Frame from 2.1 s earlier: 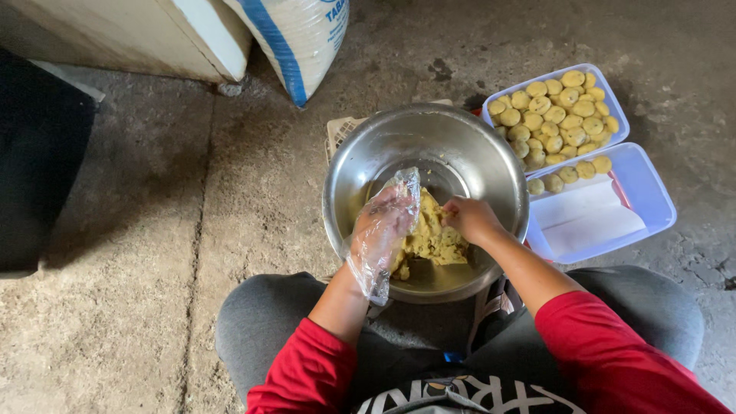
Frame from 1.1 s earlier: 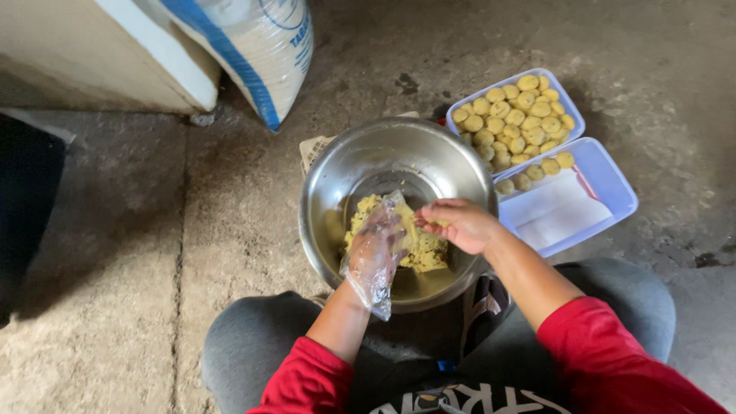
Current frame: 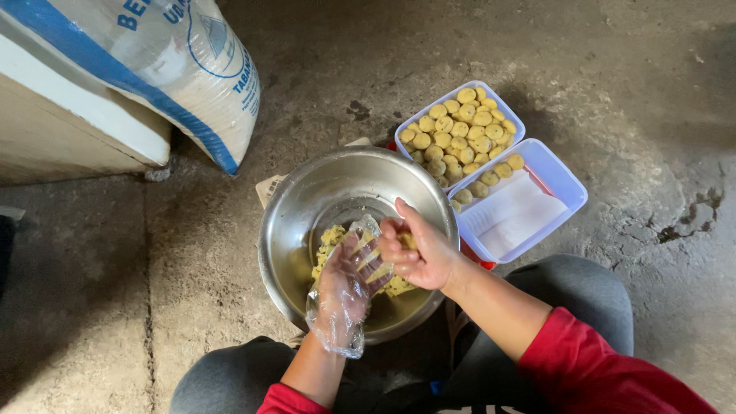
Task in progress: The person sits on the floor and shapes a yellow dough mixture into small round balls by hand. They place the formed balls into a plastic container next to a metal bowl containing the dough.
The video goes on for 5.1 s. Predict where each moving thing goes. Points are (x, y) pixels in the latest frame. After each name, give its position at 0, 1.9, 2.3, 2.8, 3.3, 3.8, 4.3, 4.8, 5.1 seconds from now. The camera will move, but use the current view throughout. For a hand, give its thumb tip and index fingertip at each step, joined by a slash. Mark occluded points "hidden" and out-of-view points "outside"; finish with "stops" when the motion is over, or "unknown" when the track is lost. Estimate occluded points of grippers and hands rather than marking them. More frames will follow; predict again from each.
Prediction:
small yellow dough ball: (407, 240) hidden hidden hidden hidden (356, 277) (471, 209) hidden hidden
left hand: (338, 242)/(362, 235) (343, 233)/(391, 221) (333, 245)/(368, 213) (356, 291)/(354, 230) (331, 270)/(339, 236) (308, 229)/(340, 202) (312, 234)/(338, 215) (313, 238)/(329, 216) (332, 235)/(339, 216)
right hand: (397, 203)/(396, 235) (367, 275)/(362, 261) (331, 279)/(316, 227) (333, 302)/(301, 268) (344, 300)/(314, 251) (357, 287)/(349, 266) (453, 196)/(463, 185) (431, 182)/(437, 174) (380, 258)/(377, 232)

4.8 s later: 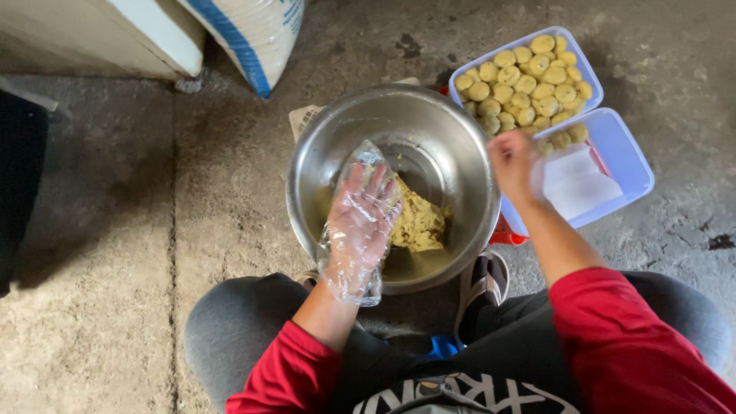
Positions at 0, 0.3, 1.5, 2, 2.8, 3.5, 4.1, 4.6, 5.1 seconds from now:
small yellow dough ball: hidden hidden (424, 188) (456, 182) (412, 194) (451, 179) (447, 189) (443, 196) hidden
left hand: (345, 178)/(363, 159) (366, 179)/(374, 161) (413, 189)/(407, 178) (412, 201)/(404, 167) (400, 189)/(396, 183) (397, 178)/(386, 147) (357, 157)/(382, 142) (366, 155)/(417, 151) (370, 173)/(416, 157)
right hand: (480, 139)/(489, 132) (408, 212)/(409, 185) (419, 190)/(412, 172) (440, 165)/(430, 158) (397, 201)/(392, 175) (455, 120)/(439, 164) (458, 113)/(443, 174) (453, 130)/(429, 150) (365, 212)/(363, 153)

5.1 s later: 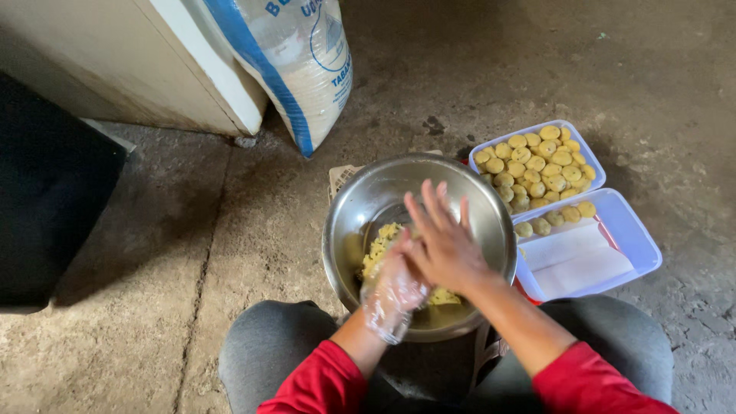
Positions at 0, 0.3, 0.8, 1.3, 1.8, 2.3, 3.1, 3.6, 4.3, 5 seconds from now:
small yellow dough ball: hidden hidden hidden (415, 255) (432, 248) (534, 242) (528, 246) stops
small yellow dough ball: hidden hidden hidden hidden hidden hidden (428, 242) (425, 243) (471, 226) (470, 222)
left hand: (398, 223)/(438, 214) (395, 228)/(425, 205) (399, 219)/(434, 199) (382, 201)/(428, 189) (371, 211)/(402, 196) (362, 219)/(390, 203) (410, 239)/(407, 223) (427, 230)/(426, 224) (429, 246)/(435, 223) (412, 231)/(423, 213)
right hand: (390, 257)/(393, 205) (396, 246)/(386, 208) (395, 256)/(381, 218) (423, 229)/(409, 207) (425, 247)/(424, 222) (511, 221)/(534, 217) (411, 246)/(411, 228) (427, 246)/(414, 218) (458, 197)/(441, 198) (496, 179)/(483, 218)

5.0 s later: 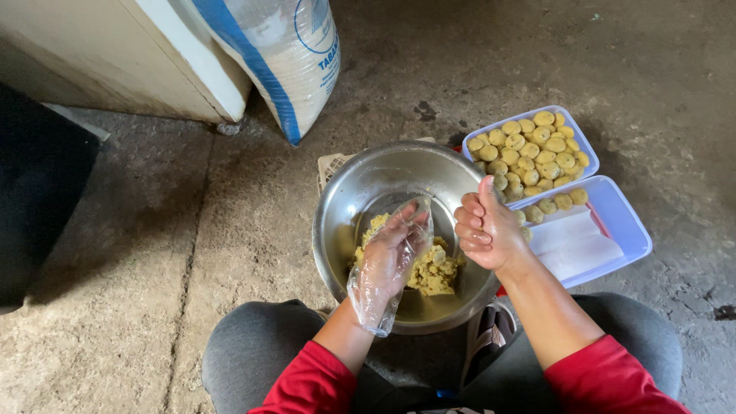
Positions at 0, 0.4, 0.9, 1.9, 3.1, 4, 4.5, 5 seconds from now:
left hand: (404, 222)/(415, 203) (403, 217)/(413, 206) (428, 230)/(424, 219) (417, 228)/(409, 205) (391, 207)/(421, 205) (386, 222)/(425, 204) (373, 226)/(411, 191) (375, 252)/(402, 203)
right hand: (491, 168)/(478, 209) (474, 180)/(458, 186) (426, 204)/(416, 204) (468, 176)/(459, 204) (474, 171)/(453, 200) (392, 244)/(380, 205) (377, 270)/(366, 221) (377, 267)/(355, 238)

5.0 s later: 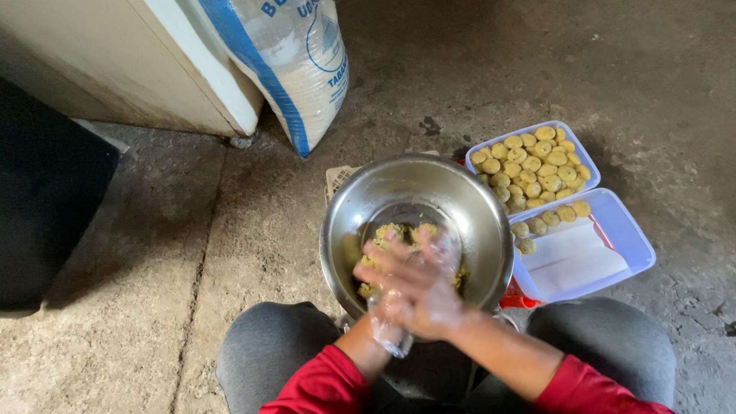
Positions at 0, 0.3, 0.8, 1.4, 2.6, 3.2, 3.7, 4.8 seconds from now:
small yellow dough ball: hidden hidden (410, 260) (516, 203) (541, 241) stops
left hand: (380, 259)/(406, 211) (379, 261)/(386, 211) (376, 209)/(420, 190) (378, 226)/(405, 219) (398, 239)/(398, 230) (419, 236)/(424, 227) (424, 237)/(419, 227) (419, 244)/(416, 231)
right hand: (382, 274)/(361, 245) (386, 281)/(370, 243) (422, 244)/(411, 223) (498, 197)/(501, 184) (419, 254)/(422, 245) (420, 246)/(423, 220) (433, 244)/(427, 226) (433, 216)/(427, 220)

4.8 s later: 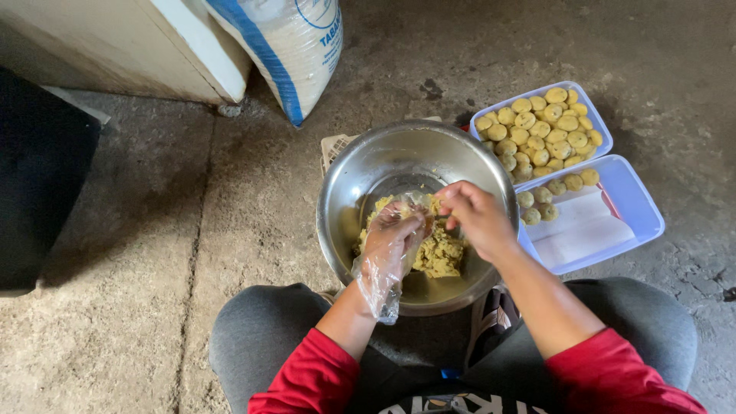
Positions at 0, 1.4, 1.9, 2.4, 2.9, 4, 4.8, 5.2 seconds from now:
small yellow dough ball: (438, 205) hidden (493, 208) hidden hidden (413, 245) (561, 205) hidden
left hand: (420, 217)/(417, 203) (389, 198)/(402, 186) (391, 204)/(432, 197) (388, 212)/(431, 194) (383, 260)/(388, 202) (375, 194)/(414, 168) (361, 208)/(393, 193) (356, 207)/(388, 188)
right hand: (436, 188)/(429, 192) (503, 149)/(485, 195) (487, 158)/(454, 189) (383, 230)/(379, 183) (379, 261)/(360, 216) (404, 256)/(403, 229) (548, 187)/(565, 183) (567, 151)/(581, 148)

